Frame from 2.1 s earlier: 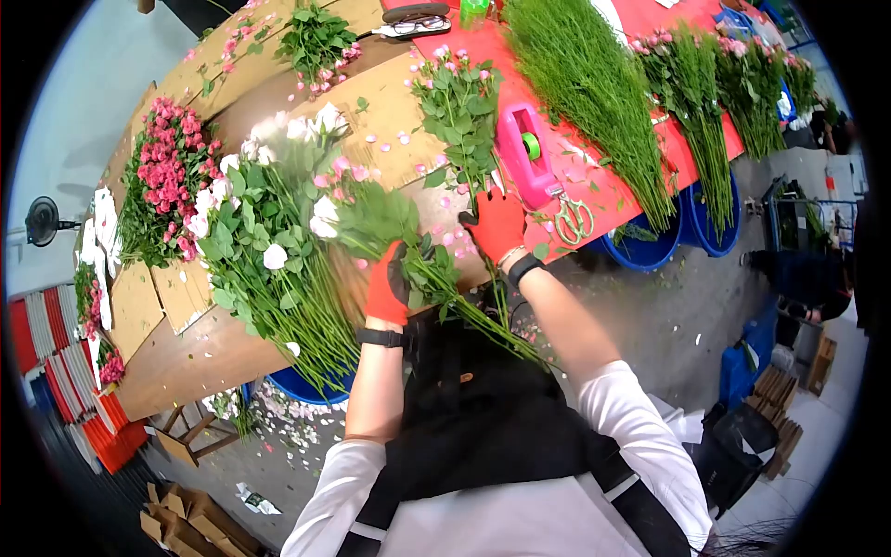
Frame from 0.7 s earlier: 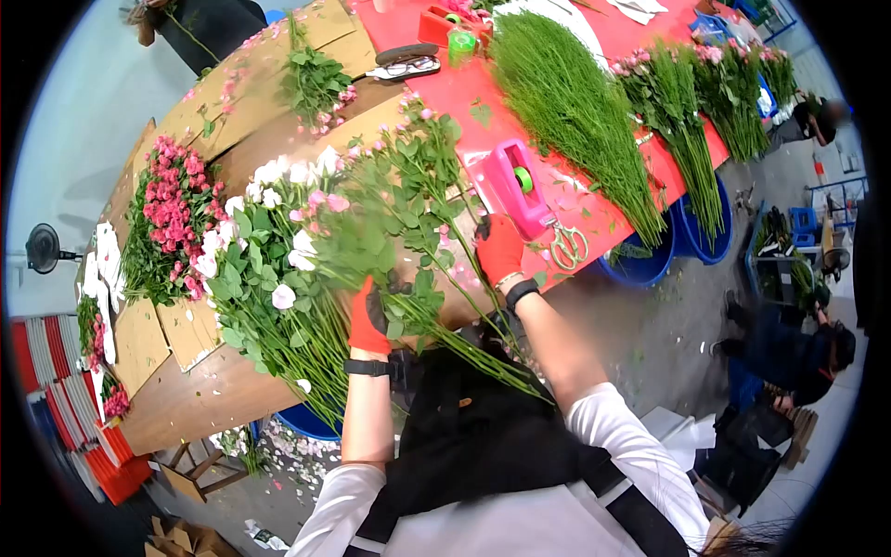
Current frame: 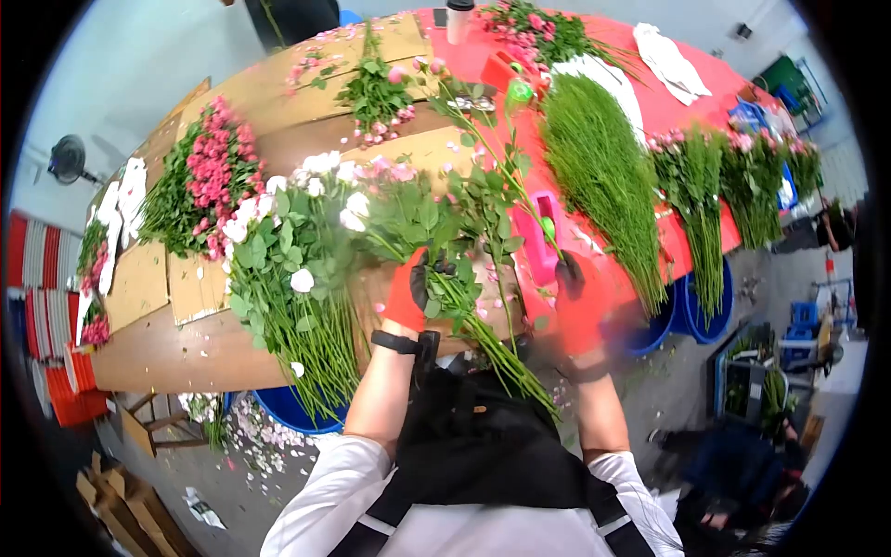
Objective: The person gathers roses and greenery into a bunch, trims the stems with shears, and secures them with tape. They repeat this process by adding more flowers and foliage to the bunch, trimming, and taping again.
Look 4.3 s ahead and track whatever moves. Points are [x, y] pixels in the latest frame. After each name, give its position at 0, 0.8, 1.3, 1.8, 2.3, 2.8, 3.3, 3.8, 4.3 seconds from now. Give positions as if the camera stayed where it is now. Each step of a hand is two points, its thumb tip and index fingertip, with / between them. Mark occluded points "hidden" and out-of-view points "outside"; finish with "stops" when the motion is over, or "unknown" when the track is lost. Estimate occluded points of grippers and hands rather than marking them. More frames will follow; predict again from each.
bouquet of pink and white roses with greenery: [425, 253] [587, 242] [605, 242] [611, 256] [629, 264] [615, 275] [600, 276] [588, 261] [577, 255]
left hand: [423, 246]/[438, 248] [588, 245]/[595, 235] [608, 251]/[614, 246] [639, 284]/[638, 274] [653, 296]/[654, 271] [632, 305]/[636, 289] [598, 270]/[603, 267] [586, 258]/[597, 261] [570, 257]/[586, 244]
right hand: [564, 276]/[569, 256] [649, 322]/[649, 307] [644, 325]/[651, 286] [673, 302]/[673, 269] [700, 244]/[713, 228] [734, 253]/[728, 246] [668, 261]/[673, 252] [680, 247]/[681, 236] [668, 328]/[669, 315]

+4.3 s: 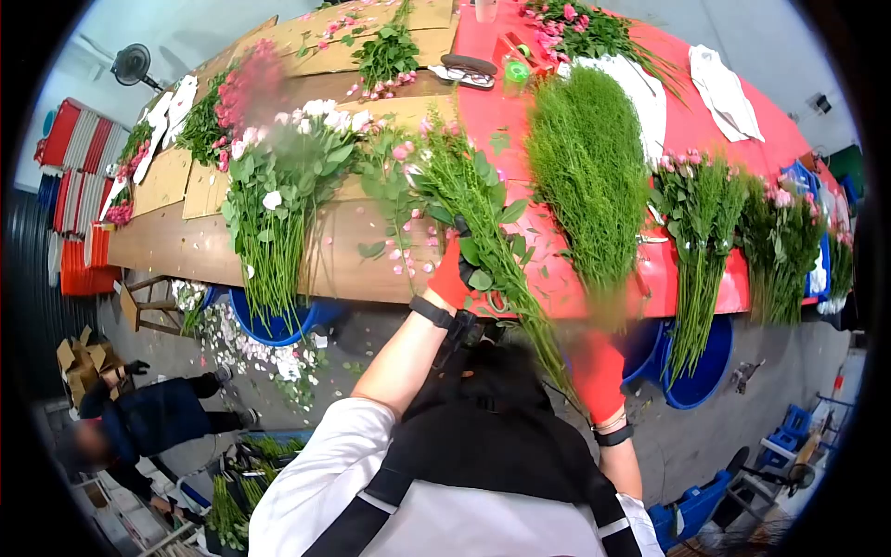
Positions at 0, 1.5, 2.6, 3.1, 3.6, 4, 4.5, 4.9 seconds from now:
bouquet of pink and white roses with greenery: [476, 230] [465, 315] [481, 279] [475, 346] [489, 281] [484, 296] [487, 309] [479, 376]
left hand: [470, 230]/[495, 223] [445, 321]/[465, 299] [474, 296]/[479, 275] [456, 362]/[457, 340] [471, 298]/[464, 275] [476, 301]/[475, 280] [465, 320]/[464, 299] [453, 372]/[463, 356]
right hand: [575, 355]/[580, 339] [489, 339]/[485, 303] [487, 293]/[490, 276] [481, 300]/[480, 273] [508, 290]/[509, 283] [494, 311]/[486, 304] [542, 364]/[514, 352] [496, 356]/[513, 308]

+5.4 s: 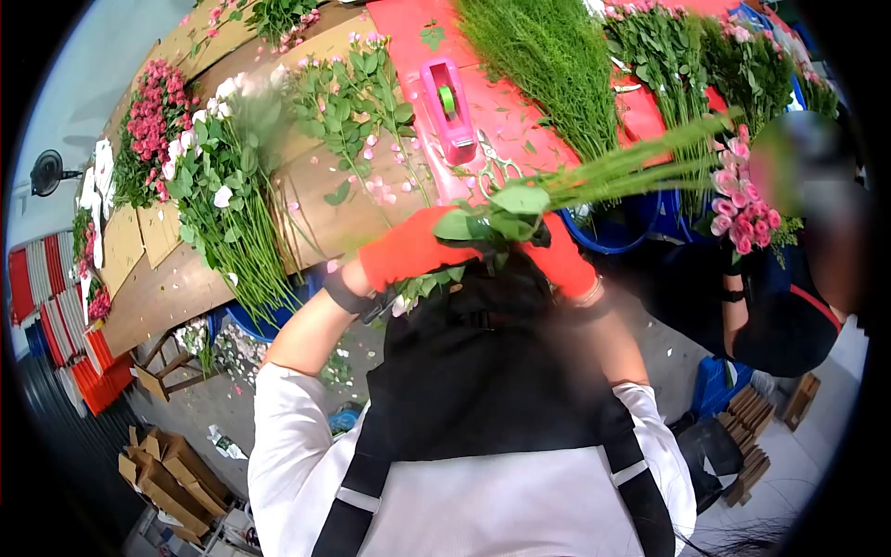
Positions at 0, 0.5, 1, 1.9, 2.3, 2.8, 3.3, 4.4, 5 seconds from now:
bouquet of pink and white roses with greenery: [508, 216] [463, 197] [518, 94] [660, 64] [669, 74] stops
leafy bunch of small pink spray roses: [283, 14] [283, 14] [283, 14] [283, 14] [283, 14] [283, 14] [283, 14] [287, 0] [286, 169]
left hand: [473, 249]/[480, 223] [467, 223]/[455, 188] [566, 187]/[582, 132] [415, 312]/[399, 300] [416, 279]/[418, 257] [299, 349]/[304, 339] [287, 347]/[293, 339] [245, 250]/[252, 244] [204, 129]/[190, 103]
right hand: [512, 244]/[512, 208] [516, 253]/[516, 207] [604, 199]/[622, 167] [644, 74]/[662, 66] [375, 212]/[373, 176] [404, 196]/[412, 179] [383, 196]/[405, 167] [263, 32]/[275, 16] [207, 264]/[217, 219]

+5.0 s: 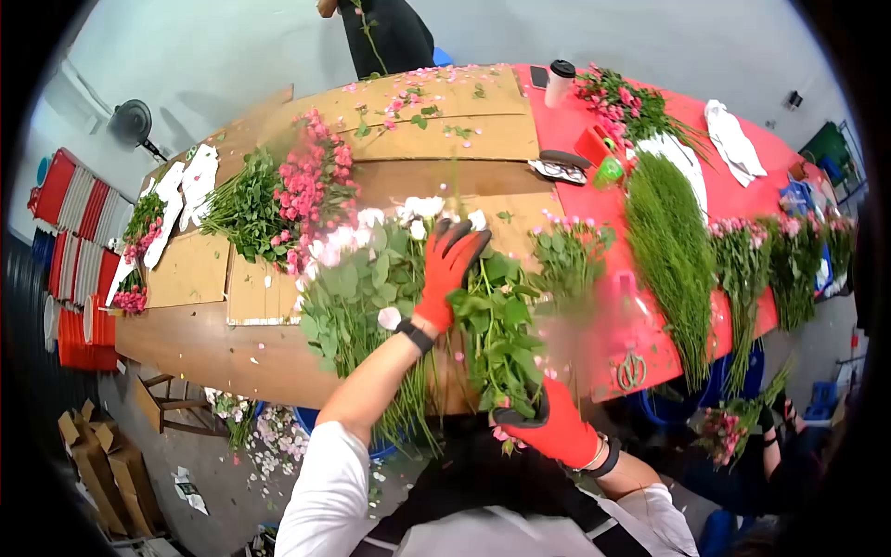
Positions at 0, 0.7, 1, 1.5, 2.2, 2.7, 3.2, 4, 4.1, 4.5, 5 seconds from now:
leafy bunch of small pink spray roses: [498, 331] [444, 289] [561, 262] stops
bunch of long-stemmed white and pink roses: hidden hidden hidden hidden [398, 310] [407, 363] [401, 359] [408, 368] stops
left hand: [477, 272]/[480, 239] [488, 391]/[503, 378] [432, 439]/[441, 428] [408, 429]/[407, 421] [387, 395]/[392, 385] [404, 379]/[409, 377] [403, 377]/[409, 373] [418, 392]/[427, 387] [416, 386]/[425, 382] [418, 377]/[431, 372] [415, 373]/[431, 371]
right hand: [498, 425]/[503, 382] [516, 455]/[539, 422] [577, 379]/[608, 353] [408, 356]/[445, 330] [441, 397]/[447, 386] [463, 439]/[464, 427] [480, 435]/[482, 425] [455, 429]/[460, 422] [457, 431]/[462, 421] [459, 436]/[469, 421] [442, 430]/[447, 416]

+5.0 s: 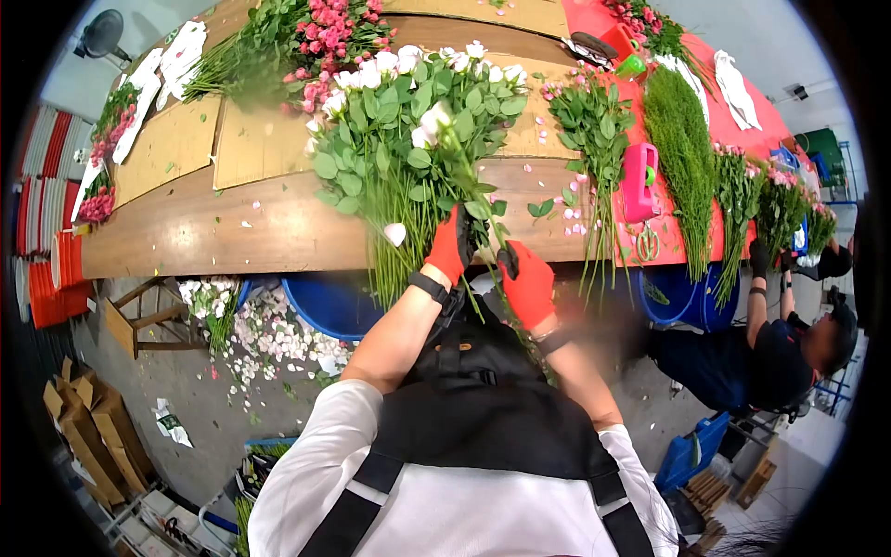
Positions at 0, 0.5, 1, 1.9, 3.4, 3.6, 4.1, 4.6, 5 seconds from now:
bunch of long-stemmed white and pink roses: [459, 192] [426, 184] [274, 282] [330, 207] [566, 189] [582, 170] [591, 140] [570, 152] [542, 161]
left hand: [462, 205]/[478, 204] [437, 207]/[444, 207] [288, 281]/[296, 277] [332, 220]/[354, 217] [576, 195]/[576, 198] [591, 175]/[591, 176] [596, 154]/[601, 162] [582, 166]/[583, 164] [545, 161]/[553, 158]
right hand: [503, 263]/[510, 245] [478, 281]/[481, 250] [368, 255]/[360, 242] [420, 290]/[422, 269] [627, 215]/[630, 208] [651, 228]/[650, 215] [640, 272]/[648, 244] [633, 281]/[632, 247] [637, 249]/[632, 222]

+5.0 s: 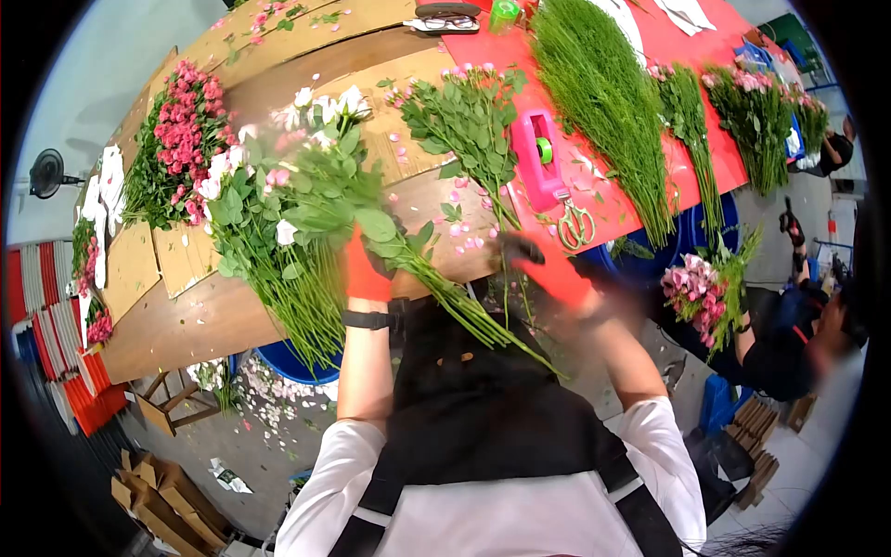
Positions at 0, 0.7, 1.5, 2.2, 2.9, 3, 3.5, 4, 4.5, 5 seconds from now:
bunch of long-stemmed white and pink roses: [359, 216] [376, 172] [479, 174] [520, 172] [533, 169] [519, 171] [508, 176] [515, 181] [522, 181] [501, 182]
left hand: [358, 217]/[378, 201] [379, 197]/[398, 191] [479, 174]/[496, 172] [524, 187]/[531, 170] [544, 181]/[549, 171] [529, 182]/[535, 171] [511, 196]/[521, 179] [510, 192]/[523, 176] [527, 186]/[532, 177] [500, 184]/[515, 180]
right hand: [512, 274]/[505, 236] [504, 278]/[504, 251] [617, 247]/[620, 225] [689, 191]/[694, 185] [739, 193]/[739, 192] [715, 204]/[716, 201] [692, 174]/[709, 152] [726, 147]/[724, 145] [642, 214]/[642, 205] [692, 157]/[698, 151]

